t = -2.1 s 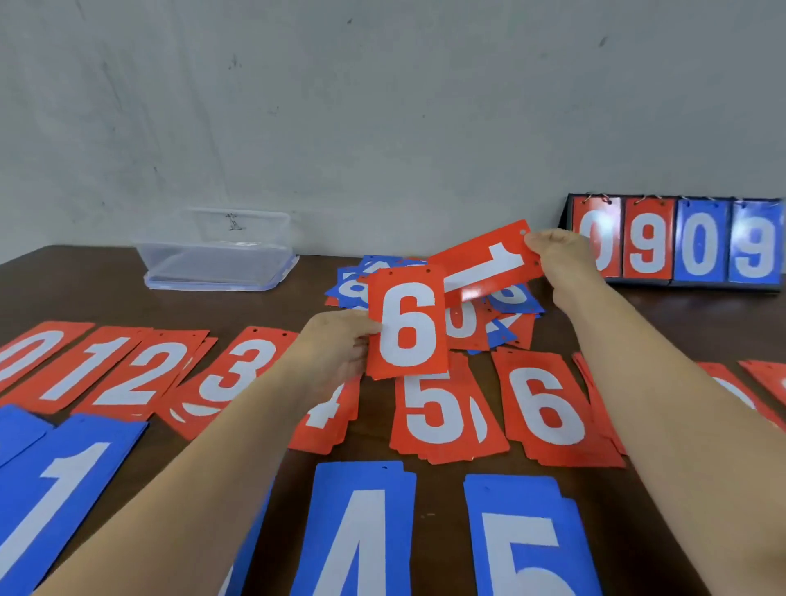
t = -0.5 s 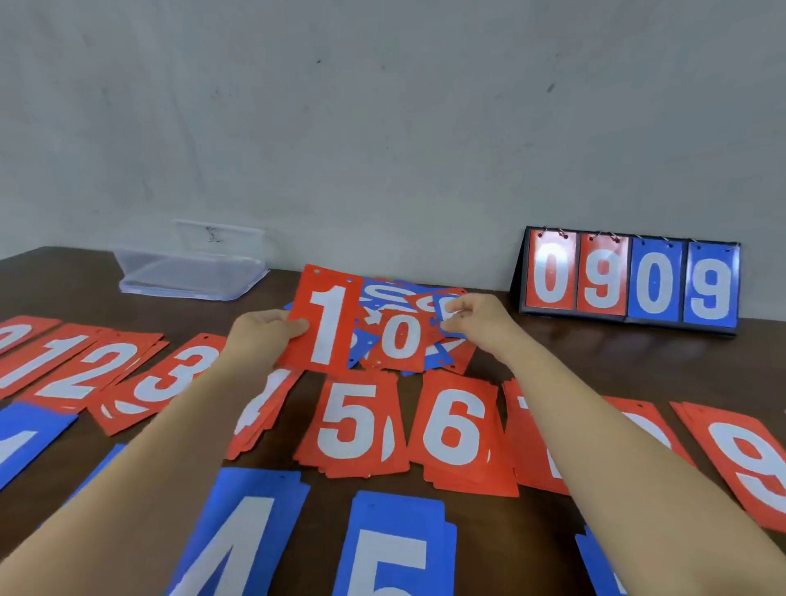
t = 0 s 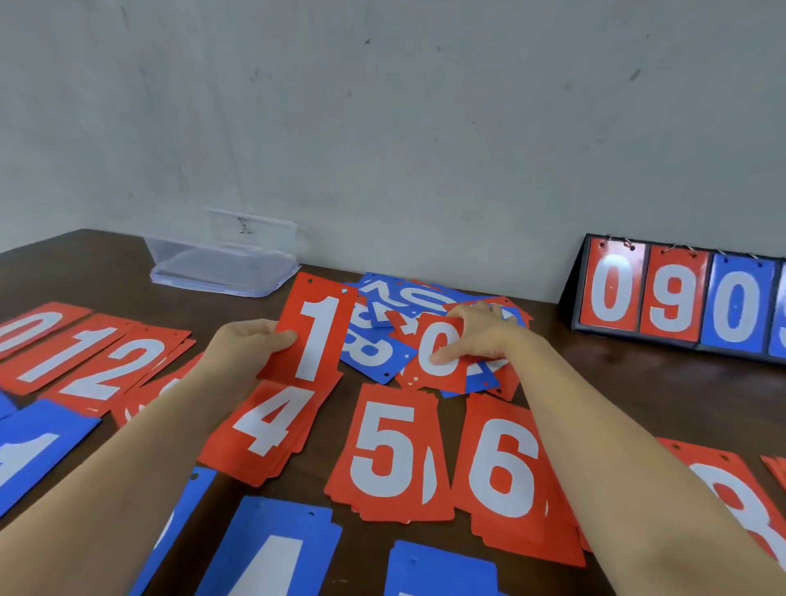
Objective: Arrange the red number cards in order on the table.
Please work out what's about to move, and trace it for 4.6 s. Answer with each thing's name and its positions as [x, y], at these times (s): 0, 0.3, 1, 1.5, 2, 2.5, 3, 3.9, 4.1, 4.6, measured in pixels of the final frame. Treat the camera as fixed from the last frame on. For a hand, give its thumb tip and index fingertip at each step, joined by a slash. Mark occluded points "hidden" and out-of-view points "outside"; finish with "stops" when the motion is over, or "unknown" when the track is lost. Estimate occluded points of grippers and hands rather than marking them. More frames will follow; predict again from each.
red 1 card: [314, 334] [324, 327] [240, 298] [51, 285] [89, 337] [92, 344] stops
red 0 card: [438, 348] [461, 312] [376, 291] [226, 287] [207, 275] [133, 278] [82, 321] [76, 323] stops
left hand: [294, 336]/[299, 336] [305, 326]/[308, 327] [204, 304]/[216, 305] [6, 288]/[20, 287] [46, 330]/[39, 329] [12, 300]/[1, 300] outside [113, 300]/[123, 279] [198, 305]/[203, 286] [310, 323]/[313, 302]
right hand: [432, 359]/[448, 314] [485, 288]/[488, 290] [409, 301]/[408, 300] [230, 313]/[230, 306] [196, 286]/[209, 292] [110, 290]/[108, 296] [35, 321]/[55, 326] [153, 311]/[166, 297] [274, 322]/[278, 310] [436, 352]/[471, 331]

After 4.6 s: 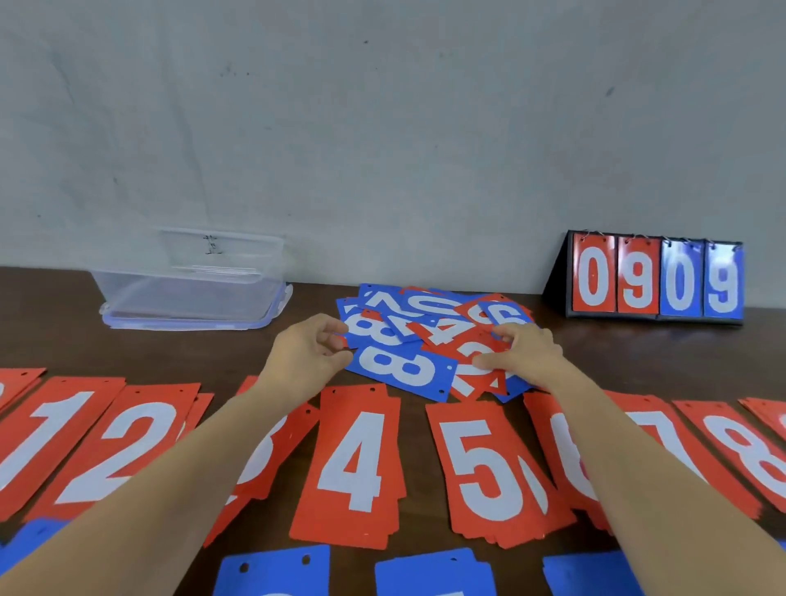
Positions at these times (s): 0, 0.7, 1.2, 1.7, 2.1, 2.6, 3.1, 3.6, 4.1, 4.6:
red 2 card: [476, 362] [477, 296] [377, 312] [361, 318] [364, 319] [373, 310] [429, 320] [457, 328] [655, 398] outside
blue 9 card: [504, 315] [504, 315] [504, 315] [504, 315] [517, 321] [515, 299] [464, 338] [510, 342] [715, 419] outside
left hand: [350, 352]/[347, 328] [395, 321]/[378, 298] [361, 309]/[359, 315] [346, 314]/[344, 319] [347, 316]/[347, 321] [356, 307]/[355, 313] [410, 323]/[414, 326] [446, 340]/[443, 342] [638, 404]/[631, 416] outside/[784, 454]
right hand: [472, 359]/[492, 333] [507, 266]/[508, 261] [470, 329]/[479, 321] [502, 326]/[514, 314] [517, 331]/[550, 329] [527, 324]/[535, 315] [465, 311]/[465, 305] [547, 349]/[544, 354] outside outside

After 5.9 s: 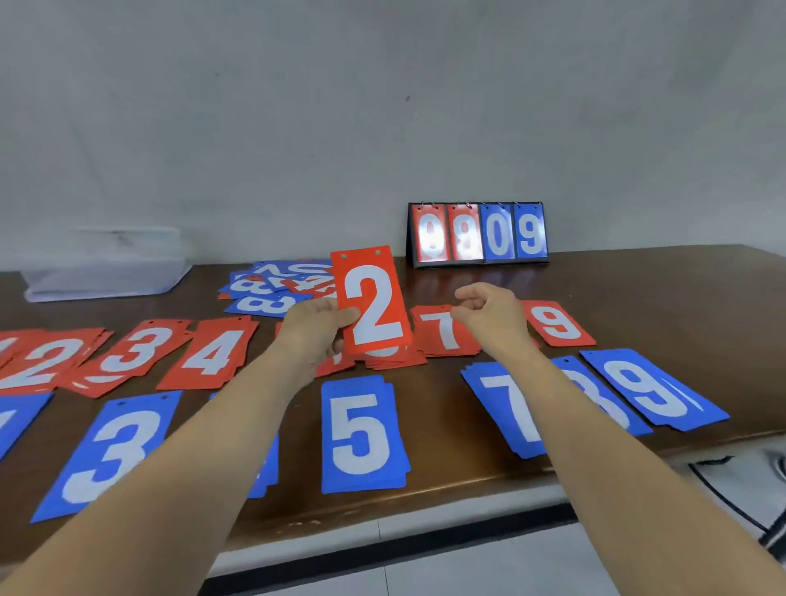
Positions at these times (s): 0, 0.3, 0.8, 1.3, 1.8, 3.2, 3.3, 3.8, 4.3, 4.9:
red 2 card: [371, 302] [233, 298] [1, 326] [43, 348] [54, 358] stops
red 0 card: [370, 274] [370, 274] [370, 274] [370, 274] [370, 274] [370, 274] [370, 274] [331, 300] [304, 263] [256, 273]
left hand: [357, 304]/[354, 304] [218, 304]/[220, 305] outside [22, 347]/[23, 337] [52, 344]/[42, 339] [291, 281]/[287, 269] [284, 277]/[280, 265] [290, 282]/[286, 258] [283, 250]/[281, 253] [236, 266]/[238, 269]
right hand: [455, 308]/[456, 293] [339, 303]/[342, 286] [161, 314]/[169, 295] [181, 316]/[188, 299] [231, 316]/[238, 301] [344, 277]/[337, 271] [346, 273]/[350, 267] [323, 300]/[336, 285] [322, 251]/[327, 244] [325, 282]/[350, 264]

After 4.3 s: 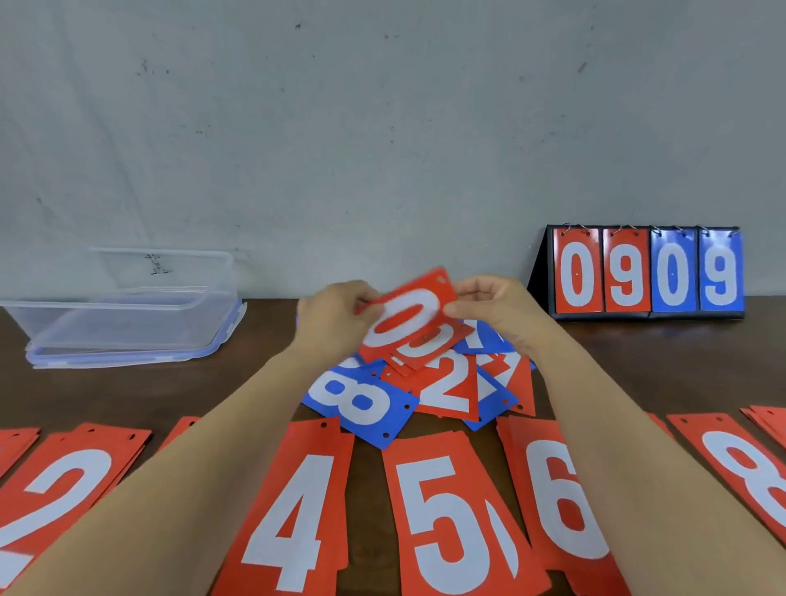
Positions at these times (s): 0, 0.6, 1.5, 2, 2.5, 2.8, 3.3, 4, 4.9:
red 0 card: [403, 316] [334, 324] [338, 304] [294, 306] [307, 314] [297, 316] [275, 312] [66, 343] outside
red 0 card: [427, 342] [427, 339] [348, 322] [308, 320] [317, 325] [307, 328] [288, 325] [109, 345] outside
blue 0 card: [402, 313] [402, 313] [402, 313] [402, 313] [398, 340] [395, 339] [395, 297] [247, 351] outside
left hand: [384, 308]/[381, 312] [312, 324]/[313, 327] [323, 323]/[331, 323] [284, 322]/[292, 324] [296, 326]/[299, 325] [286, 328]/[288, 327] [258, 327]/[268, 328] outside/[31, 374] outside
right hand: [445, 314]/[447, 298] [431, 344]/[460, 313] [397, 283]/[403, 284] [435, 321]/[442, 302] [450, 326]/[441, 325] [410, 360]/[446, 325] [430, 291]/[435, 289] [275, 321]/[284, 309] outside

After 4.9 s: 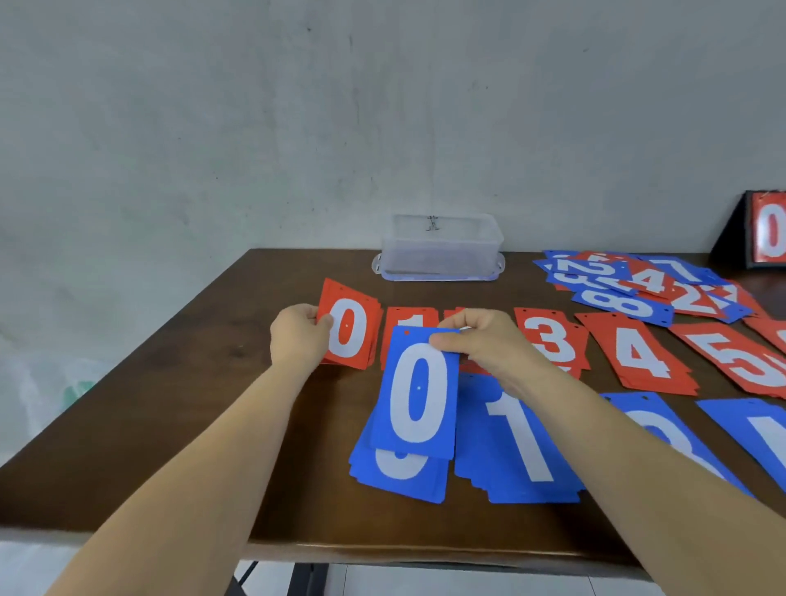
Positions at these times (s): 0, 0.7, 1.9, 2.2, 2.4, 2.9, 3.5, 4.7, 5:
red 0 card: [345, 322] [348, 339] hidden hidden hidden hidden hidden hidden hidden
red 0 card: [348, 327] [355, 344] [332, 339] stops
blue 0 card: [418, 391] [412, 433] [420, 386] stops
blue 7 card: [675, 269] [675, 269] [675, 269] [675, 269] [675, 269] [675, 269] [675, 269] [671, 267] [693, 246]
left hand: [325, 314]/[322, 314] [335, 334]/[322, 316] [584, 270]/[575, 245] [589, 277]/[583, 261] [602, 269]/[590, 253] [593, 275]/[579, 255] [586, 278]/[567, 258] [573, 255]/[563, 258] [580, 254]/[574, 255]
right hand: [431, 340]/[438, 336] [417, 381]/[432, 366] [665, 277]/[670, 259] [672, 280]/[672, 268] [659, 279]/[664, 269] [644, 287]/[652, 263] [646, 288]/[655, 263] [671, 276]/[716, 272] [709, 259]/[720, 265]

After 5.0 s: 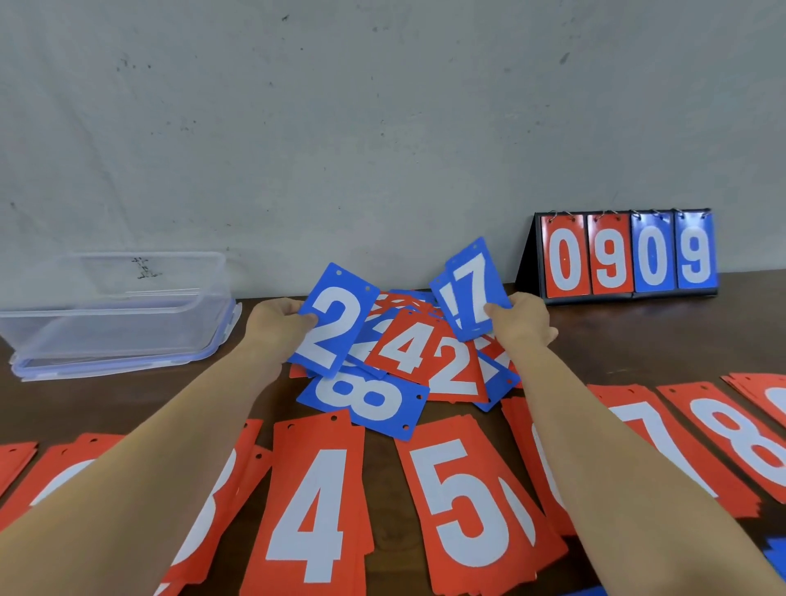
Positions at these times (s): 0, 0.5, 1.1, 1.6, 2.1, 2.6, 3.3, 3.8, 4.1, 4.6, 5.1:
blue 2 card: [330, 322] [337, 313] [331, 328] [328, 325] [325, 322] [238, 333] [418, 494] [625, 504] [658, 518] [677, 536] [490, 536]
blue 7 card: [474, 286] [472, 259] [463, 259] [445, 277] [445, 289] [407, 317] outside outside outside outside outside
blue 5 card: [450, 301] [427, 280] [347, 288] [383, 324] [393, 355] [393, 355] [393, 355] [393, 355] [393, 355] [393, 355] hidden
left hand: [318, 313]/[314, 313] [317, 307]/[305, 291] [328, 304]/[325, 327] [370, 326]/[358, 338] [304, 334]/[312, 316] [213, 349]/[207, 337] [398, 545]/[373, 503] [636, 537]/[622, 544] [679, 552]/[654, 550] [712, 580]/[671, 574] outside/[473, 595]
right hand: [490, 302]/[501, 309] [474, 281]/[478, 297] [470, 283]/[470, 291] [452, 304]/[453, 312] [453, 311]/[459, 320] [452, 353]/[448, 337] outside outside outside outside [785, 585]/[759, 582]

